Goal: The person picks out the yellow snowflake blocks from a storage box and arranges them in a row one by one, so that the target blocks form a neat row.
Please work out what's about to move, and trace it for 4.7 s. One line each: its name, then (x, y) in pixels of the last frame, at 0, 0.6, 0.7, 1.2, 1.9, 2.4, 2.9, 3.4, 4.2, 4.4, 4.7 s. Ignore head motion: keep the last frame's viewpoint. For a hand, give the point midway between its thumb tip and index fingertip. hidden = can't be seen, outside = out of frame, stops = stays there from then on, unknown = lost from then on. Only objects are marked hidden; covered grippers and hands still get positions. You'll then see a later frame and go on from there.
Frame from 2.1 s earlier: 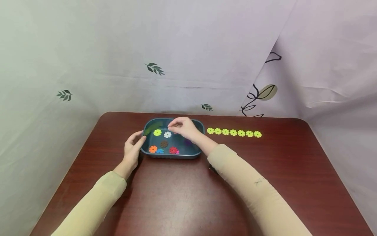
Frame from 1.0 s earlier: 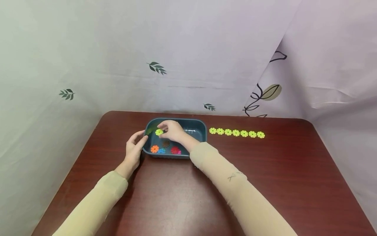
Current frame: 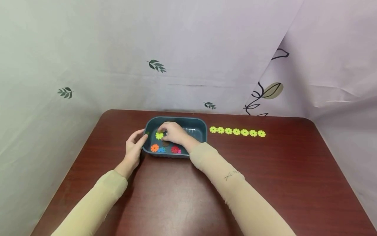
yellow snowflake block: (160, 136) (160, 136) (159, 136) (159, 135) (158, 131) (163, 128) (172, 123) (183, 120) (202, 114) (207, 114) (217, 112)
right hand: (155, 136) (154, 137) (154, 138) (154, 136) (155, 129) (159, 127) (169, 121) (181, 118) (202, 112) (207, 111) (217, 110)

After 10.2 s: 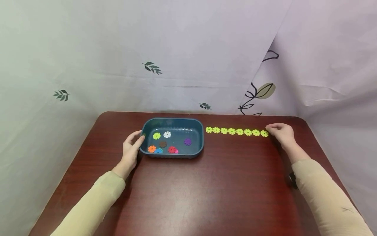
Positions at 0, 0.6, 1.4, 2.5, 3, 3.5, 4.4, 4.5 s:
right hand: (267, 127) (253, 121) (232, 121) (204, 124) (190, 126) (178, 128) (160, 130) (159, 131)

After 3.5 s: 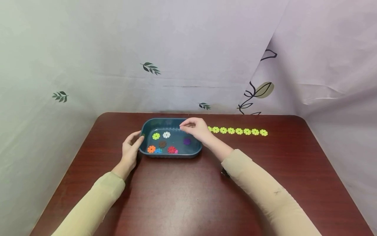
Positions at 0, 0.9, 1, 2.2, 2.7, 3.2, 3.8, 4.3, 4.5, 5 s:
right hand: (177, 128) (160, 131) (158, 132) (152, 136) (151, 136) (151, 136) (151, 137) (151, 139) (150, 138) (151, 134)

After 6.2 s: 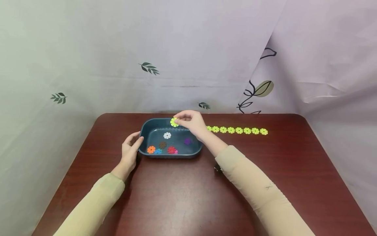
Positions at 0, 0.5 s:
yellow snowflake block: (174, 122) (186, 117)
right hand: (171, 120) (182, 114)

